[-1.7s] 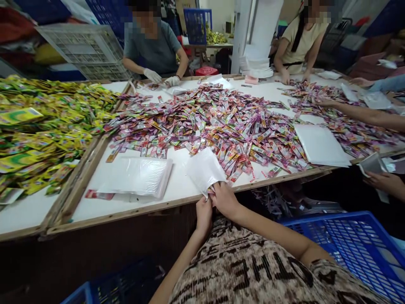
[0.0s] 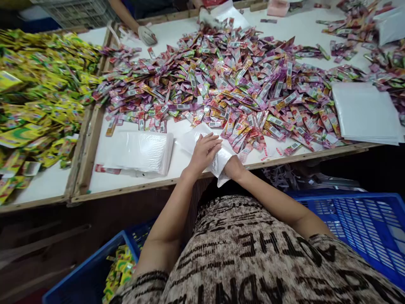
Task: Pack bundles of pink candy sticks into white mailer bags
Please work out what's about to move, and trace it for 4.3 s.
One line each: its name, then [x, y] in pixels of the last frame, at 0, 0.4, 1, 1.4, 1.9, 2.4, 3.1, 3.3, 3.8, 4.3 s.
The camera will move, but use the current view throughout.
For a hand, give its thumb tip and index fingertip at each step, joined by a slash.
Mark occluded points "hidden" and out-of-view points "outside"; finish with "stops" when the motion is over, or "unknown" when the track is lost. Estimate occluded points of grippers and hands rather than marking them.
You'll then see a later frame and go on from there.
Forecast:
white bubble mailer bag: [206, 150] [206, 148] [218, 147] [221, 148] [221, 150] [216, 149] [215, 152] [215, 151] [294, 99] outside
left hand: [220, 144]/[223, 140] [221, 153]/[225, 142] [219, 190]/[222, 171] [216, 183]/[215, 180] [217, 181]/[221, 179] [218, 179]/[221, 176] [206, 161]/[200, 162] [207, 158]/[203, 154] [213, 136]/[209, 132] [235, 113]/[217, 106]

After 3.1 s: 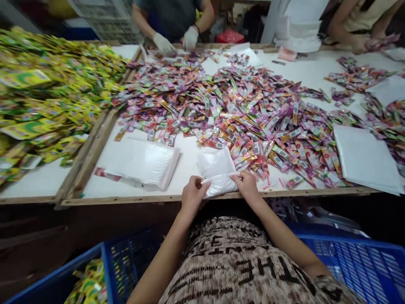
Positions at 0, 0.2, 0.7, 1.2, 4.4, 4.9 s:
white bubble mailer bag: [218, 171] [219, 170] [295, 137] [397, 93] stops
large handful of pink candy sticks: hidden hidden hidden hidden [253, 120] [242, 123]
left hand: [210, 182]/[203, 182] [213, 181]/[209, 175] [222, 161]/[218, 154] [245, 141]/[228, 130] [241, 116]/[233, 102] [241, 111]/[229, 99]

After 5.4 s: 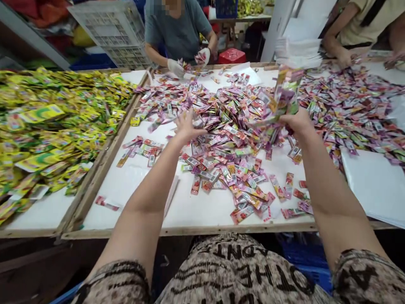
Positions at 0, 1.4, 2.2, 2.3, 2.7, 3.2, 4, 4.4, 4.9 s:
bundle of pink candy sticks: hidden [227, 211] [224, 192] [226, 188] [229, 179] [236, 192] [241, 193] [244, 191] [235, 195]
left hand: [208, 136]/[195, 112] [217, 199]/[226, 191] [226, 192]/[219, 191] [231, 188]/[221, 185] [232, 183]/[225, 180] [235, 200]/[228, 190] [221, 200]/[221, 196] [221, 196]/[220, 192] [245, 197]/[241, 192]
right hand: [273, 118]/[277, 112] [256, 178]/[258, 173] [247, 190]/[252, 184] [242, 195]/[249, 183] [255, 194]/[258, 191] [243, 195]/[246, 186] [248, 197]/[245, 192] [247, 196]/[249, 186] [241, 209]/[237, 201]

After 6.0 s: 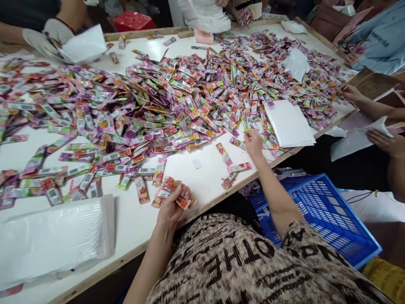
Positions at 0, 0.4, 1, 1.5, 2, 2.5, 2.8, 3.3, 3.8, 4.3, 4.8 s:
bundle of pink candy sticks: [177, 193] [177, 194] [178, 195] [177, 195] [176, 196] [176, 195] [176, 195] [168, 195] [188, 188] [194, 190] [192, 191]
left hand: [184, 188]/[183, 187] [180, 187]/[180, 190] [183, 187]/[183, 188] [182, 187]/[181, 189] [182, 187]/[183, 188] [182, 186]/[183, 189] [181, 187]/[183, 187] [174, 188]/[175, 187] [193, 192]/[188, 183] [202, 195]/[195, 185] [196, 193]/[191, 185]
right hand: [239, 141]/[237, 139] [247, 126]/[247, 125] [249, 145]/[249, 142] [236, 140]/[237, 138] [202, 121]/[200, 116] [174, 148]/[171, 149] [145, 129]/[145, 120] [162, 159]/[168, 152] [189, 194]/[189, 178] [191, 202]/[194, 177] [202, 202]/[190, 190]

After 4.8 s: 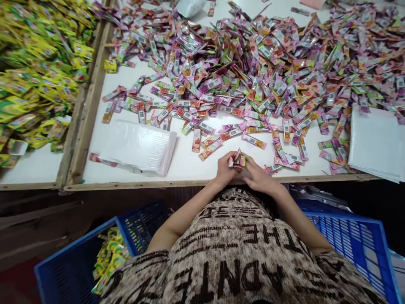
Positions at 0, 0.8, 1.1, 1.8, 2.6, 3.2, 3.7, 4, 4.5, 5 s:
bundle of pink candy sticks: [237, 160] [164, 169] [164, 170] [171, 167] [202, 161] [231, 161] [222, 158] [202, 158] [205, 157] [209, 157]
left hand: [241, 164]/[239, 155] [167, 166]/[168, 159] [168, 168]/[169, 161] [173, 167]/[174, 159] [212, 163]/[207, 155] [243, 172]/[235, 148] [230, 160]/[223, 155] [216, 159]/[207, 150] [218, 160]/[210, 149] [220, 160]/[214, 149]
right hand: [242, 174]/[235, 159] [214, 153]/[209, 154] [213, 145]/[206, 139] [258, 133]/[255, 131] unknown

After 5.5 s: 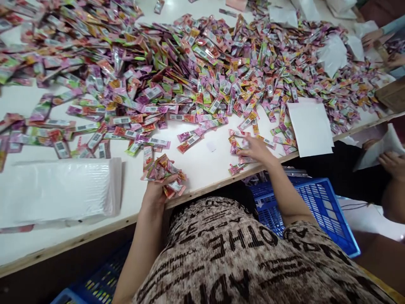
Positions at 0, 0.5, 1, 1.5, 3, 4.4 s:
bundle of pink candy sticks: [165, 174] [166, 175] [166, 175] [167, 176] hidden [186, 167]
right hand: [244, 150]/[248, 143] [216, 127]/[216, 123] [206, 119]/[207, 112] [212, 120]/[209, 118] [191, 151]/[196, 145] [205, 147]/[185, 151]

